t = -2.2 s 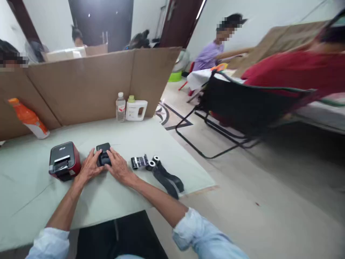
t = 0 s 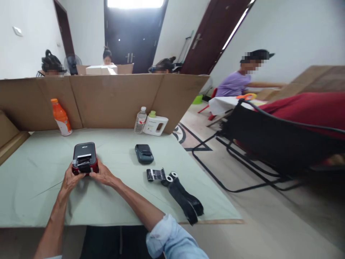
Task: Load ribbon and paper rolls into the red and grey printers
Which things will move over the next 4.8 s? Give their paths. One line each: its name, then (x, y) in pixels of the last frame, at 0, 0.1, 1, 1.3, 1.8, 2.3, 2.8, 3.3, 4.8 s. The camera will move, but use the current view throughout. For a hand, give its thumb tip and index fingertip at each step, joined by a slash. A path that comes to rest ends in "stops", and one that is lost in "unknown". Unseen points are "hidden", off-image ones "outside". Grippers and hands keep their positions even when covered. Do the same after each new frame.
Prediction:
red and black printer: (85, 158) (90, 159) (123, 157) stops
roll with long black strip: hidden hidden hidden hidden (121, 159) (122, 157) (121, 158) (123, 165) (122, 168)
left hand: (87, 171)/(81, 160) (92, 172)/(85, 160) (114, 167)/(115, 153) (114, 167)/(117, 157) (116, 165)/(116, 155) (117, 159)/(117, 158) (118, 157)/(117, 159) (114, 167)/(114, 148) (113, 165)/(115, 161)
right hand: (90, 175)/(92, 157) (94, 174)/(96, 158) (127, 169)/(133, 153) (124, 169)/(123, 156) (125, 163)/(123, 157) (124, 161)/(125, 153) (126, 159)/(122, 154) (130, 162)/(122, 160) (128, 167)/(121, 164)

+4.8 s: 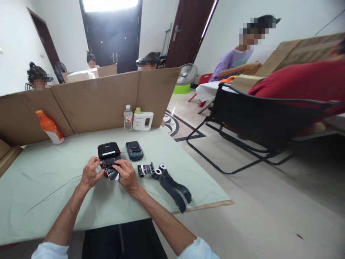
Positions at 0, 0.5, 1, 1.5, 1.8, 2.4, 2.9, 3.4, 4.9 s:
roll with long black strip: (111, 170) (111, 165) (109, 156) (109, 143) (129, 142) (167, 156) (162, 161) stops
roll with long black strip: (157, 173) (157, 173) (157, 173) (157, 173) (157, 173) (157, 173) (157, 173) (159, 168) (134, 166)
left hand: (103, 169)/(105, 164) (101, 160)/(103, 148) (105, 161)/(107, 152) (111, 153)/(111, 149) (121, 148)/(121, 145) (166, 153)/(171, 156) (144, 165)/(149, 155) (142, 169)/(144, 157) (135, 169)/(138, 167)
right hand: (116, 168)/(110, 167) (117, 169)/(111, 166) (114, 153)/(112, 158) (109, 131)/(110, 136) (149, 134)/(148, 137) (204, 178)/(202, 180) (201, 187)/(201, 178) (180, 189)/(176, 180) (162, 186)/(156, 184)

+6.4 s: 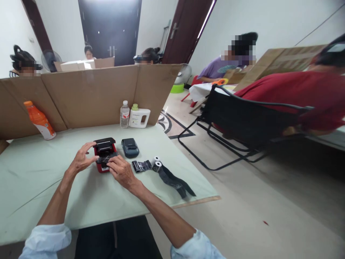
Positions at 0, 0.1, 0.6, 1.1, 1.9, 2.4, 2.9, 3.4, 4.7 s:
red and black printer: (106, 155) (106, 155) (106, 154) (105, 153) (106, 154) (106, 154) (90, 154) (64, 160) (64, 162)
small grey printer: (130, 147) (130, 147) (130, 147) (130, 147) (130, 147) (130, 147) (130, 147) (130, 147) (117, 145)
left hand: (98, 156)/(98, 144) (99, 164)/(99, 150) (102, 167)/(101, 154) (101, 167)/(99, 154) (102, 167)/(100, 153) (105, 168)/(99, 152) (88, 168)/(81, 151) (64, 173)/(51, 158) (117, 157)/(114, 147)
right hand: (110, 166)/(106, 167) (109, 166)/(105, 167) (112, 166)/(111, 149) (113, 164)/(111, 149) (113, 165)/(111, 150) (112, 167)/(117, 148) (96, 167)/(96, 153) (71, 176)/(73, 164) (120, 149)/(122, 142)

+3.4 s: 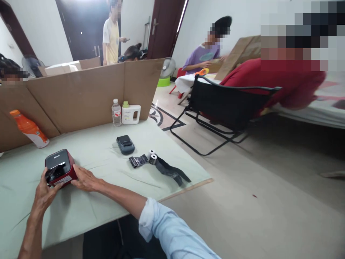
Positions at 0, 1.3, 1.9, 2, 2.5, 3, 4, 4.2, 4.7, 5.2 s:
small grey printer: (125, 145) (113, 145) (104, 159) stops
left hand: (61, 181)/(46, 168) (114, 157)/(110, 147) (102, 170)/(96, 156) (102, 169)/(96, 155) (103, 168)/(96, 154) (104, 169)/(99, 158) (104, 169)/(98, 158) (105, 169)/(98, 159) (96, 160)/(96, 160) (96, 159)/(96, 152)
right hand: (69, 183)/(69, 170) (115, 148)/(117, 142) (109, 170)/(108, 156) (110, 170)/(109, 156) (110, 169)/(108, 158) (110, 169)/(108, 158) (111, 168)/(109, 160) (111, 168)/(109, 159) stops

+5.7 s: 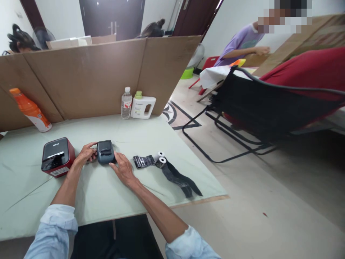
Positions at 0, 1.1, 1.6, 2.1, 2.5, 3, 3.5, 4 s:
small grey printer: (105, 152) (105, 153) (104, 152) (104, 152) (105, 151) (112, 150) stops
small white roll with black end: hidden hidden (103, 146) (104, 145) (103, 144) (114, 156) (142, 171) (154, 172)
left hand: (96, 151)/(97, 142) (98, 148)/(100, 140) (102, 148)/(101, 144) (99, 147)/(102, 145) (98, 142)/(99, 141) (113, 154)/(111, 156) (135, 172)/(138, 173) (143, 167)/(150, 172)
right hand: (111, 163)/(111, 151) (110, 162)/(111, 151) (109, 163)/(110, 151) (109, 162)/(111, 151) (109, 162)/(110, 151) (115, 160)/(114, 157) (145, 174)/(141, 174) (160, 178)/(155, 168)

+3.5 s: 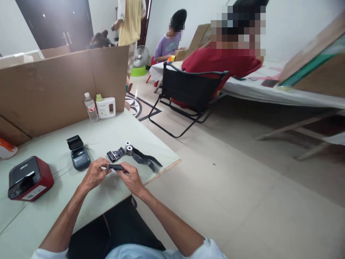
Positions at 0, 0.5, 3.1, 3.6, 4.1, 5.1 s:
black printed label roll: (116, 154) (116, 154) (116, 154) (117, 159) (114, 158) (103, 165)
small white roll with black end: (114, 168) (126, 165) (124, 169) stops
left hand: (109, 170)/(111, 170) (116, 164)/(123, 166) (112, 174)/(118, 172) (110, 164)/(115, 163) (109, 161)/(109, 155) (101, 171)/(99, 166)
right hand: (117, 169)/(114, 170) (131, 168)/(125, 161) unknown

